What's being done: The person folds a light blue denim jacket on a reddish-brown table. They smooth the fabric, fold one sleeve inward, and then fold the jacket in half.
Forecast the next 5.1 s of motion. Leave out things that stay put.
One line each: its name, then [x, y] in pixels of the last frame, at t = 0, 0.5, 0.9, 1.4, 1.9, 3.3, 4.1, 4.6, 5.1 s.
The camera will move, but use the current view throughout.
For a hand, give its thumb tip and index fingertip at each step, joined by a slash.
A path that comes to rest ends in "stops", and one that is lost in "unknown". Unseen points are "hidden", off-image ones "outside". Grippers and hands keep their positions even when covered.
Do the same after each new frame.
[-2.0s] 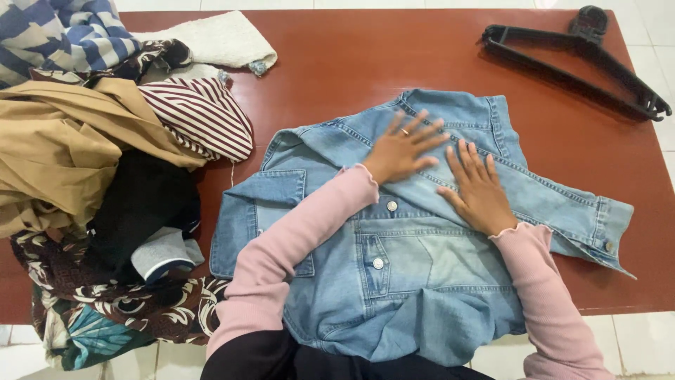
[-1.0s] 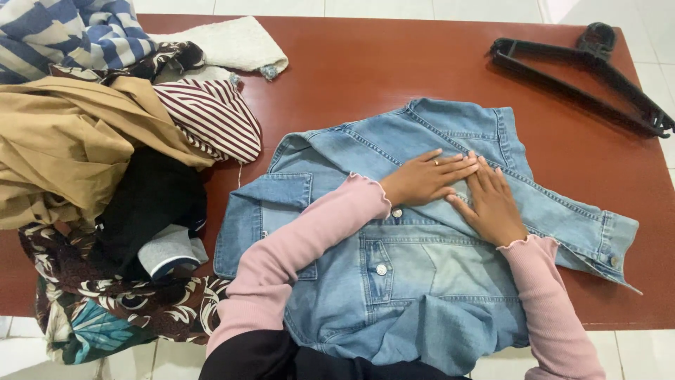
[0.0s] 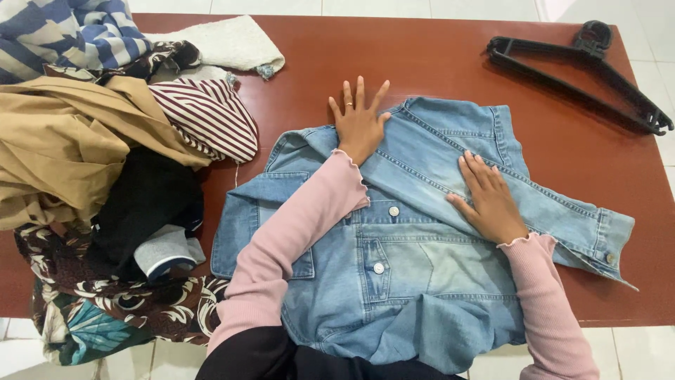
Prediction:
left hand: [389, 115]/[386, 84] [426, 142]/[421, 102] [461, 210]/[464, 158] [402, 188]/[399, 132] [393, 241]/[416, 199] [378, 223]/[401, 193] [364, 170]/[360, 136] [383, 201]/[398, 175] [380, 190]/[352, 142]
right hand: [448, 198]/[459, 159] [449, 197]/[461, 159] [455, 197]/[464, 160] [451, 197]/[463, 158] [448, 193]/[445, 164] [413, 199]/[402, 190] [410, 222]/[389, 206] [407, 222]/[391, 208] [402, 217]/[389, 185]

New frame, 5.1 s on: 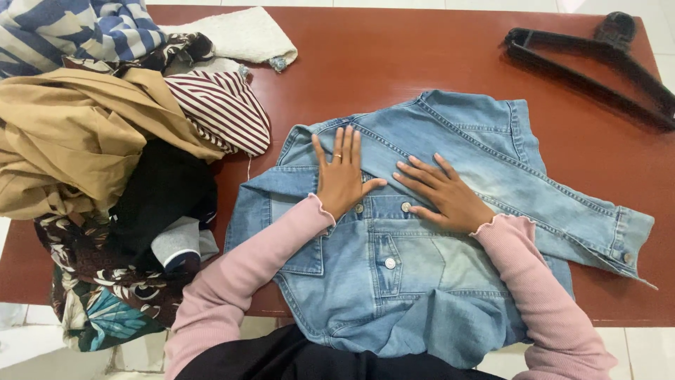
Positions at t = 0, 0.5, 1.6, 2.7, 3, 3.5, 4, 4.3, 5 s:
left hand: [387, 183]/[359, 134] [381, 184]/[340, 141] [389, 184]/[375, 137] [389, 184]/[371, 135] [389, 184]/[371, 136] [389, 183]/[370, 134] [389, 186]/[362, 135] [389, 182]/[370, 133] [393, 182]/[374, 129]
right hand: [409, 210]/[396, 177] [450, 185]/[463, 145] [386, 148]/[384, 115] [390, 153]/[382, 128] [390, 147]/[380, 124] [390, 146]/[380, 127] [392, 141]/[386, 117] [394, 140]/[386, 116] [386, 147]/[390, 110]

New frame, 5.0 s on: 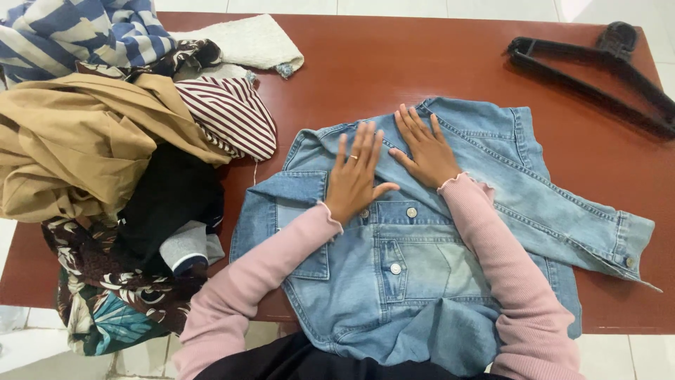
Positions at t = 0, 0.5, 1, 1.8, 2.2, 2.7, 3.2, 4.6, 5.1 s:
left hand: [398, 187]/[379, 134] [385, 181]/[364, 140] [383, 172]/[362, 129] [379, 175]/[391, 153] [380, 174]/[390, 147] stops
right hand: [391, 152]/[395, 114] [389, 152]/[394, 117] [393, 158]/[384, 128] [447, 190]/[452, 149] [472, 209]/[474, 159] [562, 218]/[576, 168] [577, 192]/[587, 172] [568, 223]/[555, 213] [546, 147]/[543, 134]

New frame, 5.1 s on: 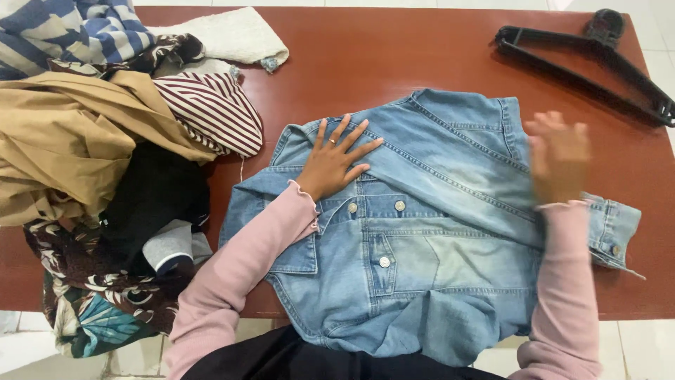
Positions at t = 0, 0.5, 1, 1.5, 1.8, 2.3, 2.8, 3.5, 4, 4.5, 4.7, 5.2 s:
left hand: [370, 167]/[380, 139] [447, 162]/[441, 133] [490, 262]/[509, 267] [447, 229]/[459, 223] [407, 174]/[415, 145] [397, 168]/[406, 142] [376, 140]/[376, 112] [376, 137]/[375, 110] [326, 138]/[322, 117] [318, 144]/[314, 121] [318, 139]/[316, 118] [307, 133]/[316, 111]
right hand: [533, 139]/[529, 126] [440, 105]/[430, 92] [377, 115]/[361, 99] [527, 102]/[519, 100] [424, 172]/[420, 141] [447, 201]/[438, 152] [484, 186]/[487, 140] [472, 190]/[466, 153] [487, 148]/[504, 122] [500, 140]/[518, 123] [508, 132]/[531, 118] [506, 128]/[519, 115]

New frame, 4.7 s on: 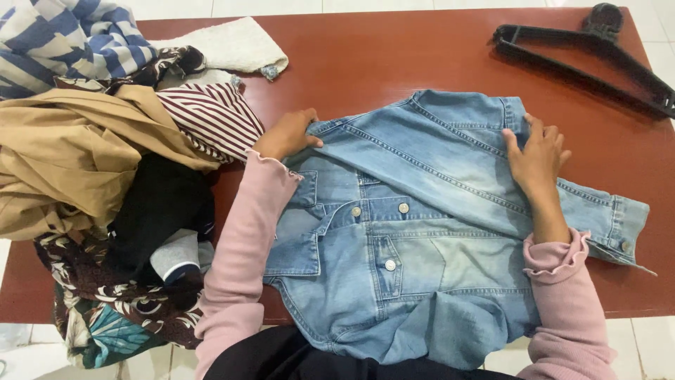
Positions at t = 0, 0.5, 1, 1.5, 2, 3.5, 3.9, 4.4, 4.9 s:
light blue denim jacket: [418, 218] [415, 217] [403, 185] stops
left hand: [317, 146]/[314, 125] [306, 140]/[313, 118] [288, 104]/[290, 83] [378, 119]/[380, 110] [445, 170]/[447, 127] [443, 160]/[449, 125] [438, 153]/[449, 128] stops
right hand: [506, 133]/[528, 118] [504, 128]/[517, 115] [509, 68]/[520, 57] [451, 170]/[446, 137] [460, 177]/[463, 138] [462, 177]/[455, 146] [459, 175]/[453, 146] [491, 163]/[489, 134] [450, 174]/[456, 137]

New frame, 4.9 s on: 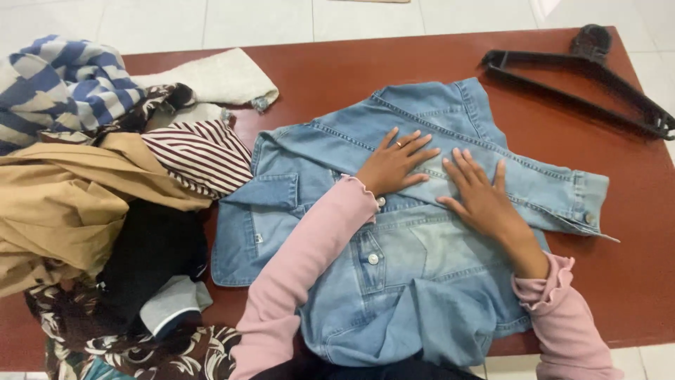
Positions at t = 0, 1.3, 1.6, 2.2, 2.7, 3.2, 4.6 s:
left hand: [426, 181]/[435, 155] [434, 192]/[447, 175] [381, 137]/[383, 118] [396, 141]/[401, 130] [382, 146]/[387, 125] [381, 144]/[388, 123] [381, 143]/[378, 118]
right hand: [440, 202]/[442, 164] [461, 219]/[456, 172] [505, 224]/[495, 177] [461, 193]/[472, 152] [460, 198]/[458, 166] [462, 197]/[460, 166] [483, 185]/[489, 151]

